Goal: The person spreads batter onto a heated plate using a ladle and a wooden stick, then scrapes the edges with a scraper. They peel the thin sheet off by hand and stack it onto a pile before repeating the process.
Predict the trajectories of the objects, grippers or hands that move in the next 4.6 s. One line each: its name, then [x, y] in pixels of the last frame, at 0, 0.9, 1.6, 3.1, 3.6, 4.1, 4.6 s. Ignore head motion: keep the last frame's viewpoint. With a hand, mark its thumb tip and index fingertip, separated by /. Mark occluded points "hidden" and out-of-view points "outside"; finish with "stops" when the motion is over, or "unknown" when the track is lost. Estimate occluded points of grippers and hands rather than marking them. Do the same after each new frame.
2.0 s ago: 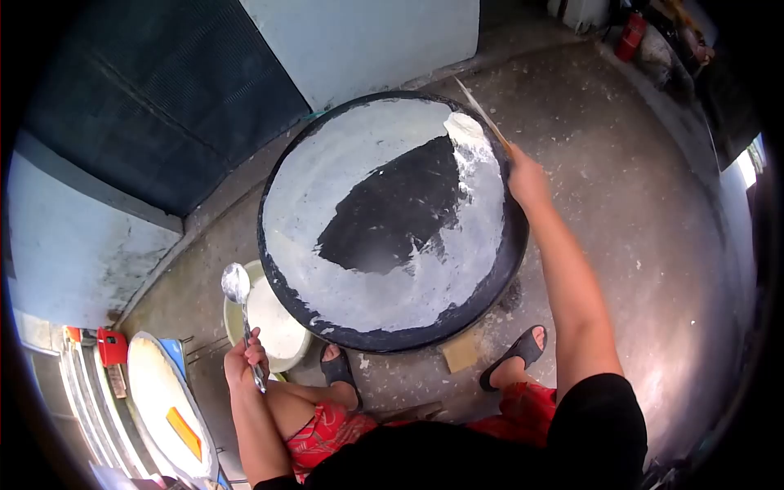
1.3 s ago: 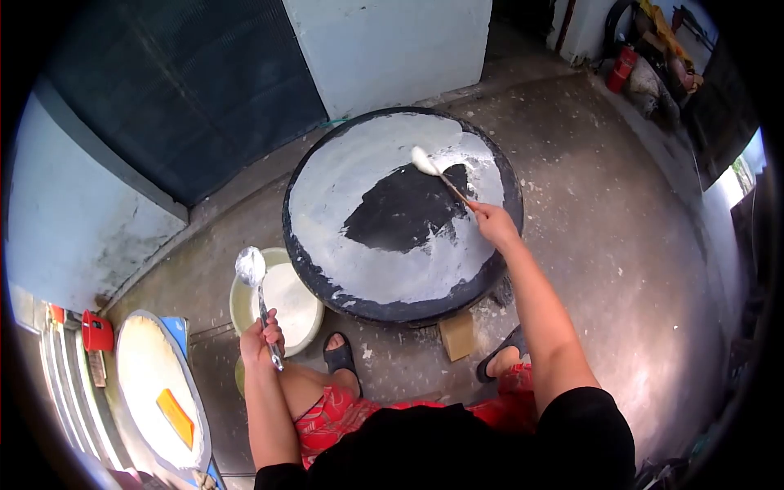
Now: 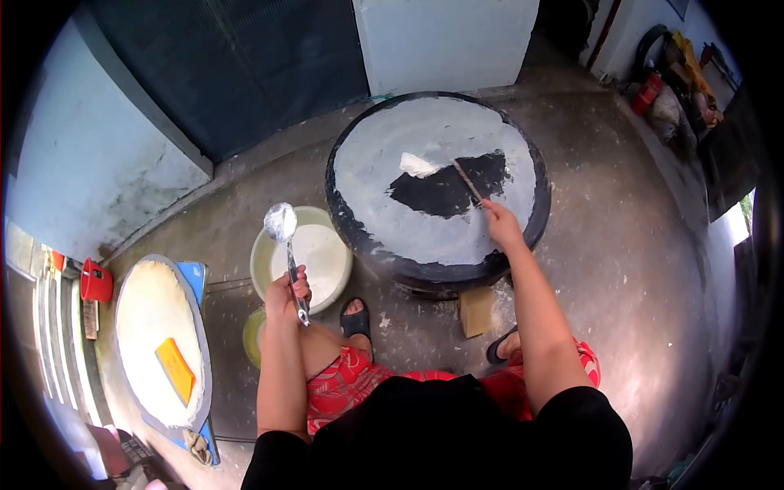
long wooden spreading stick: [473, 190] [454, 206] [494, 194] [511, 223] [453, 236] [435, 251] [497, 236]
right hand: [487, 215]/[482, 206] [469, 256]/[467, 233] [510, 242]/[508, 222] [522, 252]/[519, 243] [482, 259]/[476, 248] [458, 300]/[453, 278] [510, 290]/[509, 266]

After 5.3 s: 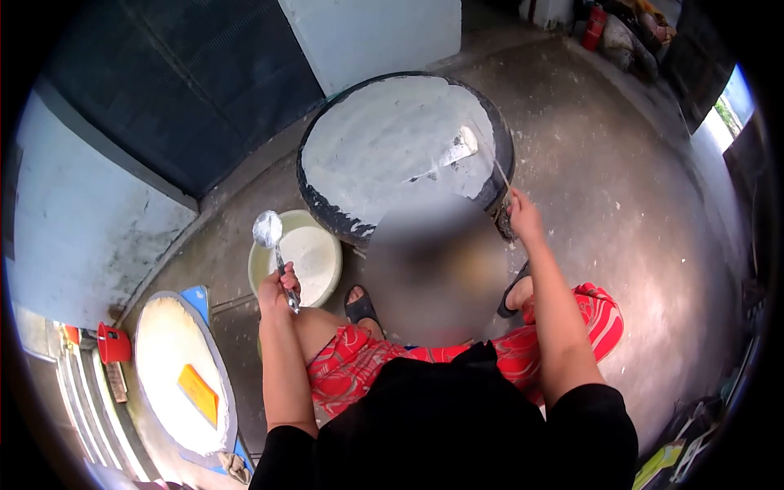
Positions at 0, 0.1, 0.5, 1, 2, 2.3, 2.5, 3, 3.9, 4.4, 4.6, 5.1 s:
metal ladle: [277, 252] [278, 252] [274, 242] [329, 231] [365, 212] [279, 222] [260, 264] [295, 288] [281, 273] stops
long wooden spreading stick: [500, 169] [497, 170] [481, 189] [450, 215] [466, 224] [382, 284] [427, 235] [447, 201] [443, 177] [443, 150] [443, 150] [427, 146]
left hand: [281, 269]/[288, 263] [280, 269]/[289, 263] [273, 264]/[286, 259] [320, 264]/[336, 261] [348, 247]/[371, 237] [267, 256]/[288, 243] [252, 281]/[267, 279] [269, 303]/[272, 300] [287, 192]/[292, 185] [288, 188]/[295, 181] stops
right hand: [513, 202]/[512, 193] [519, 198]/[514, 189] [507, 214]/[502, 206] [481, 239]/[475, 232] [472, 238]/[467, 226] [418, 296]/[411, 283] [447, 267]/[446, 242] [459, 247]/[464, 219] [458, 218]/[461, 188] [455, 171]/[454, 161] [453, 168]/[450, 158] [442, 160]/[437, 152]

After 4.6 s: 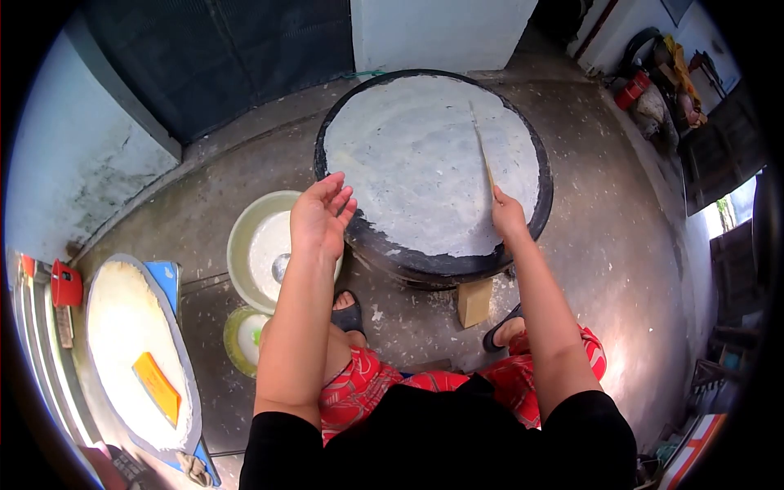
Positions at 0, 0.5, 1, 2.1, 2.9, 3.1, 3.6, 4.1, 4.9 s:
long wooden spreading stick: [490, 179] [480, 171] [492, 174] [442, 211] [492, 246] [529, 235] [484, 223] [454, 240] [354, 272]
left hand: [331, 183]/[338, 175] [335, 184]/[343, 176] [333, 179]/[341, 175] [332, 182]/[341, 175] [344, 187]/[353, 182] [343, 187]/[352, 182] [342, 184]/[352, 181] [333, 183]/[341, 179] [228, 324]/[218, 314]
right hand: [497, 202]/[494, 189] [494, 193]/[487, 181] [484, 185]/[482, 175] [460, 237]/[454, 222] [514, 291]/[508, 278] [537, 268]/[532, 255] [508, 260]/[501, 246] [488, 290]/[483, 273] [442, 328]/[428, 297]

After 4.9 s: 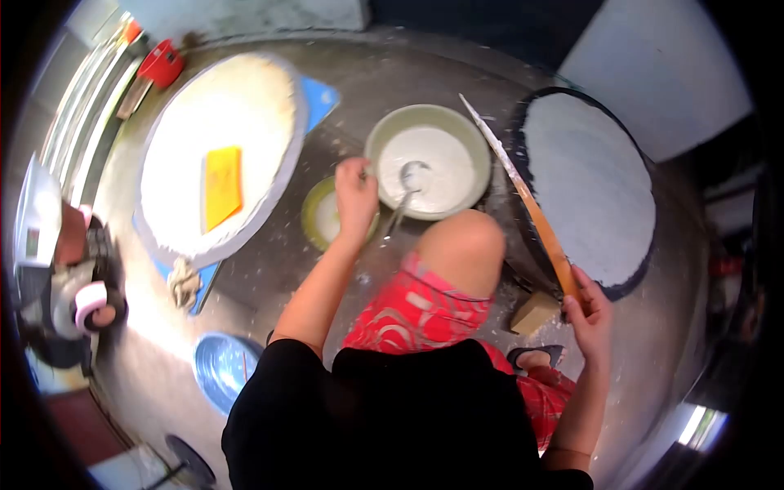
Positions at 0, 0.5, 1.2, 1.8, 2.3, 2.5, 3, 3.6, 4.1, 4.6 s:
long wooden spreading stick: [535, 214] [386, 216] [367, 211] [366, 215] [382, 216] [393, 199] [485, 174] [471, 181] [457, 180] [457, 180]
green plastic brush: [350, 222] [338, 227] [336, 233] [330, 230] [341, 232] stops
orange scraper: [220, 187] [220, 187] [220, 187] [220, 187] [220, 187] [220, 187] [220, 187] [222, 176] [218, 173] [351, 122]
left hand: [369, 176]/[367, 161] [337, 252]/[335, 252] [327, 253]/[329, 258] [319, 254]/[315, 254] [337, 258]/[340, 262] [330, 258]/[318, 248] [356, 269]/[353, 251] [246, 205]/[223, 186] [238, 197]/[221, 198] [341, 164]/[356, 127]
right hand: [568, 301]/[573, 272] [418, 224]/[417, 220] [406, 227]/[398, 216] [406, 222]/[398, 215] [416, 217]/[410, 218] [439, 205]/[436, 198] [536, 234]/[533, 214] [468, 219]/[471, 209] [476, 288]/[476, 279] [548, 270]/[567, 251]

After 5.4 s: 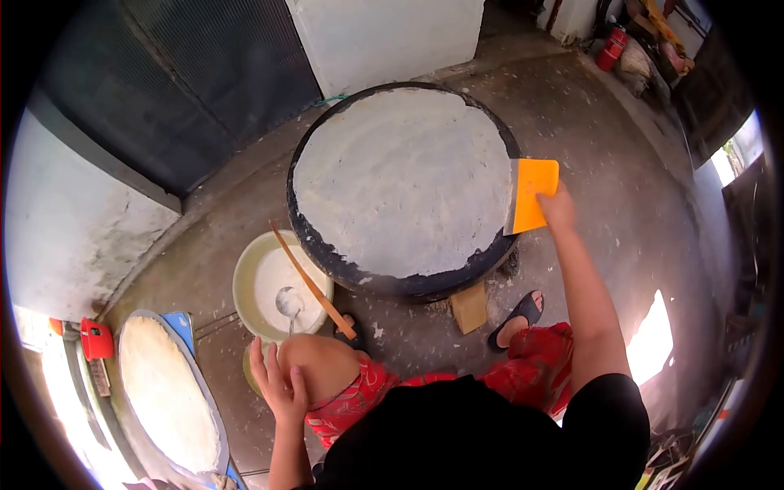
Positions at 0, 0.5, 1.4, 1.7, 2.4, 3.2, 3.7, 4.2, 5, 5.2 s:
orange scraper: [532, 195] [500, 113] [356, 86] [284, 183] [383, 252] [432, 327] [363, 271] [399, 286] [407, 323] [406, 323]
left hand: [293, 370]/[275, 348] [298, 338]/[279, 319] [293, 297]/[280, 287] [288, 308]/[274, 298] [272, 373]/[257, 356] [280, 371]/[267, 356] [280, 370]/[265, 355] [284, 318]/[267, 291] [343, 219]/[345, 212] [365, 185]/[365, 181]
right hand: [543, 193]/[556, 181] [513, 110]/[524, 92] [365, 75]/[351, 64] [284, 152]/[263, 152] [402, 249]/[405, 233] [444, 336]/[457, 316] [376, 296]/[364, 286] [418, 305]/[411, 289] [440, 331]/[428, 321] [438, 330]/[434, 324]

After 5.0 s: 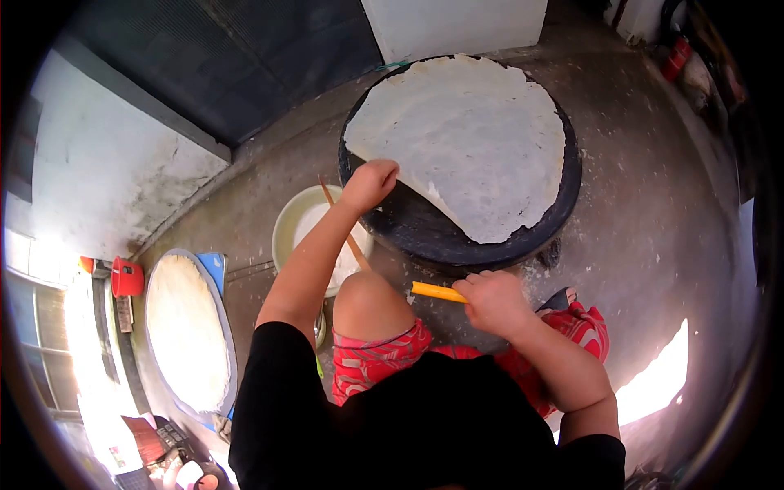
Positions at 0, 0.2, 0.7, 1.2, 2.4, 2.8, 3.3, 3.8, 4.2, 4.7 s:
thin round pancake sheet: [459, 145] [466, 142] [470, 130] [459, 148] [469, 132] [461, 146] [461, 146] [458, 146] [467, 145] [454, 132]
left hand: [393, 177]/[396, 171] [419, 145]/[420, 142] [404, 135]/[410, 123] [411, 216]/[421, 190] [463, 197]/[469, 193] [401, 164]/[398, 162] [366, 171]/[361, 175] [358, 178]/[346, 181] [379, 160]/[377, 166] [354, 154]/[354, 154]
right hand: [472, 303]/[463, 290] [470, 302]/[467, 295] [472, 299]/[468, 292] [471, 307]/[467, 301] [475, 309]/[471, 300] [472, 313]/[467, 305] stops

